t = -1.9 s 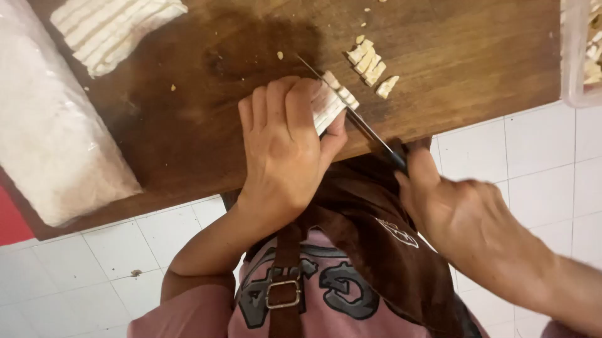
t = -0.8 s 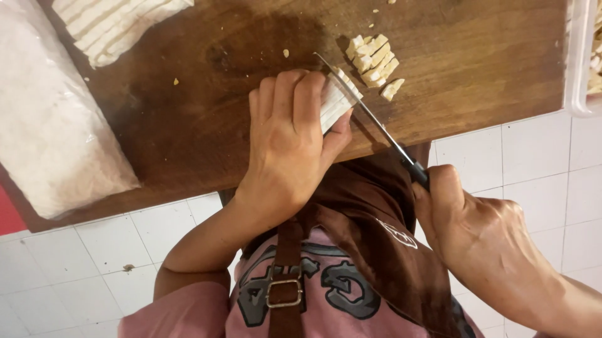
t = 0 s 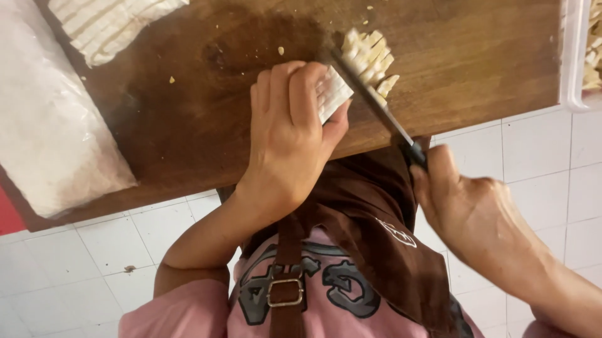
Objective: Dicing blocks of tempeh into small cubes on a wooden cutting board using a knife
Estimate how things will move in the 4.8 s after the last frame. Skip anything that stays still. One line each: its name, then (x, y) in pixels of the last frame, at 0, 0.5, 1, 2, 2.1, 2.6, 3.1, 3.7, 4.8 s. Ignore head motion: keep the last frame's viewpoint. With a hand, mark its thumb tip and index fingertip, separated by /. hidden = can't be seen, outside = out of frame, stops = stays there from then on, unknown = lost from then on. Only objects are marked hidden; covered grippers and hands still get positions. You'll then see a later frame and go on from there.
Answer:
black-handled kitchen knife: (382, 113) (371, 119) (374, 126) (360, 114) (353, 108) (377, 115) (360, 128) (379, 103) (363, 120)
bundle of sliced tempeh strips: (322, 98) (321, 102) (320, 102) (314, 105) (315, 104) (309, 111) (310, 110) (309, 103) (306, 103)
pile of diced tempeh: (370, 60) (372, 54) (372, 54) (372, 54) (372, 54) (372, 54) (372, 54) (374, 49) (365, 55)
left hand: (341, 92)/(322, 75) (342, 106)/(315, 81) (338, 98)/(317, 83) (337, 112)/(311, 84) (335, 107)/(313, 86) (332, 118)/(303, 94) (329, 117)/(306, 93) (335, 105)/(305, 83) (328, 105)/(298, 86)
right hand: (414, 181)/(432, 176) (409, 194)/(434, 193) (407, 191)/(423, 162) (398, 185)/(417, 177) (391, 174)/(413, 170) (413, 189)/(432, 183) (403, 199)/(427, 195) (410, 171)/(426, 157) (401, 182)/(415, 167)

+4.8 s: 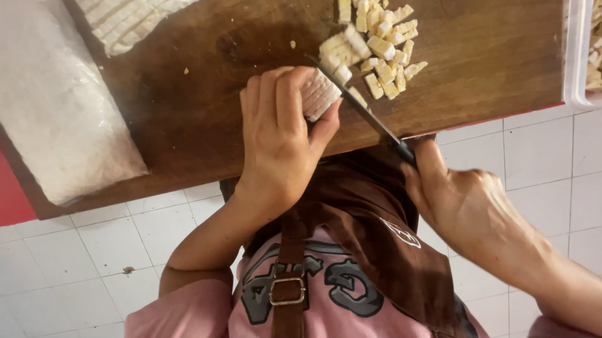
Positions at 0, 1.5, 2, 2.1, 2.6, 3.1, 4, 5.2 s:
black-handled kitchen knife: (370, 116) (369, 106) (370, 103) (369, 103) (366, 107) (362, 118) (362, 111) (346, 121)
left hand: (337, 98)/(310, 77) (335, 112)/(303, 74) (329, 108)/(302, 78) (324, 108)/(302, 81) (320, 111)/(301, 84) (321, 110)/(301, 81) (325, 108)/(301, 78) (313, 111)/(295, 94)
right hand: (407, 177)/(421, 162) (403, 171)/(419, 149) (410, 167)/(433, 165) (411, 165)/(431, 162) (412, 169)/(431, 162) (399, 179)/(426, 174) (400, 166)/(420, 163) (386, 173)/(404, 165)

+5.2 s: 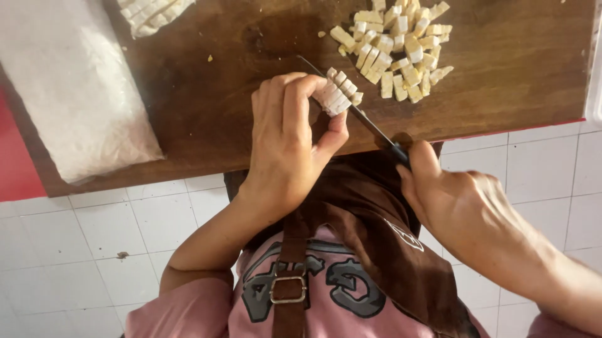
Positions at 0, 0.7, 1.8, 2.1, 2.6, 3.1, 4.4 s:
black-handled kitchen knife: (365, 120) (369, 122) (363, 121) (363, 130) (391, 113) (389, 116) (471, 74)
bundle of sliced tempeh strips: (333, 95) (330, 97) (333, 98) (332, 103) (328, 80) (320, 86) hidden
pile of diced tempeh: (398, 48) (398, 48) (398, 48) (398, 48) (398, 48) (398, 48) (421, 34)
left hand: (335, 108)/(321, 89) (342, 109)/(317, 92) (338, 111)/(315, 92) (332, 111)/(321, 96) (326, 105)/(320, 67) (313, 93)/(322, 92) (432, 62)/(442, 8)
right hand: (401, 176)/(420, 169) (412, 192)/(420, 156) (401, 196)/(417, 178) (400, 195)/(422, 186) (425, 175)/(438, 175) (425, 175)/(436, 171) (475, 138)/(497, 147)

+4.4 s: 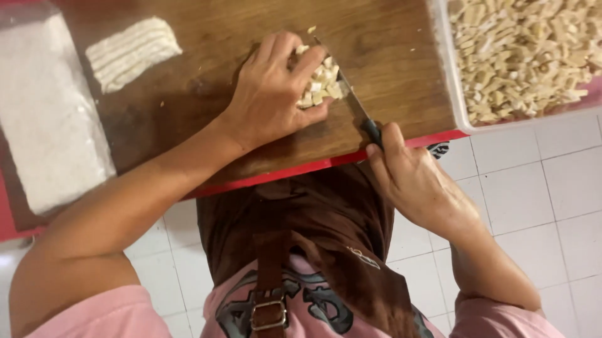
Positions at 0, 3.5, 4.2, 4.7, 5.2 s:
black-handled kitchen knife: (356, 101) (599, 82) (490, 80) (415, 79) (356, 104)
bundle of sliced tempeh strips: (133, 54) (133, 54) (133, 54) (160, 64) (267, 106)
pile of diced tempeh: (315, 77) (333, 32) hidden hidden hidden
left hand: (328, 96)/(316, 58) (348, 35)/(339, 41) (283, 57)/(284, 15) (176, 72)/(142, 91) (295, 127)/(259, 84)
right hand: (370, 148)/(389, 155) (596, 122)/outside unknown

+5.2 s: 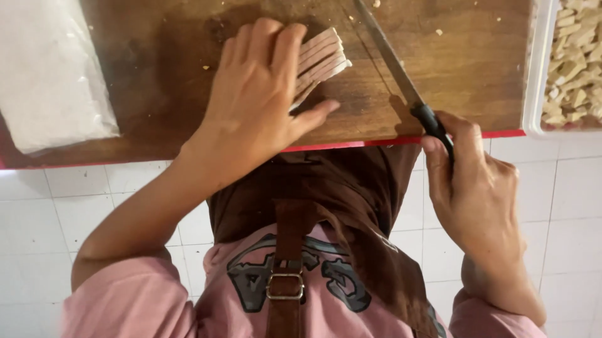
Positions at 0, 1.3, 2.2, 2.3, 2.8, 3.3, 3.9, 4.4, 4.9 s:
black-handled kitchen knife: (405, 83) (366, 84) (404, 75) (407, 78) (385, 89) (391, 90) (369, 113) (370, 119) (348, 91)
bundle of sliced tempeh strips: (297, 68) (302, 76) (301, 67) (304, 63) (311, 80) (307, 84) stops
left hand: (326, 99)/(295, 39) (307, 101)/(310, 52) (347, 58)/(258, 15) (327, 61)/(274, 3) (336, 99)/(307, 58) (339, 96)/(314, 58) (335, 92)/(315, 69) (335, 90)/(314, 69) (333, 87)/(314, 74)
right hand: (433, 141)/(440, 119) (395, 137)/(405, 125) (431, 133)/(440, 118) (433, 136)/(441, 120) (410, 147)/(421, 132) (413, 158)/(426, 137) (401, 171)/(409, 149) (402, 177)/(410, 158) (374, 156)/(394, 160)

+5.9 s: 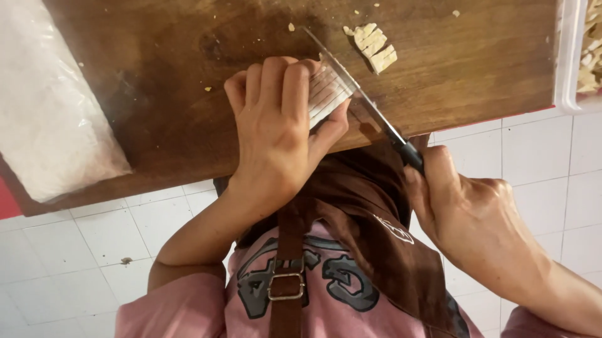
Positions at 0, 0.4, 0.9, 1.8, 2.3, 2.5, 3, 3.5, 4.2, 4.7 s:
black-handled kitchen knife: (374, 110) (374, 112) (368, 120) (378, 111) (365, 114) (364, 112) (368, 110) (368, 110) (378, 110) (370, 107)
left hand: (343, 99)/(313, 76) (344, 100)/(313, 87) (345, 100)/(316, 83) (345, 99)/(311, 75) (339, 104)/(309, 90) (339, 105)/(312, 94) (336, 96)/(313, 76) stops
right hand: (414, 175)/(430, 170) (415, 180)/(433, 183) (413, 182)/(432, 193) (411, 175)/(432, 173) (407, 188)/(430, 189) (406, 183)/(427, 184) (404, 172)/(425, 170) (405, 178)/(426, 172) (404, 168)/(428, 164) (404, 179)/(427, 176)

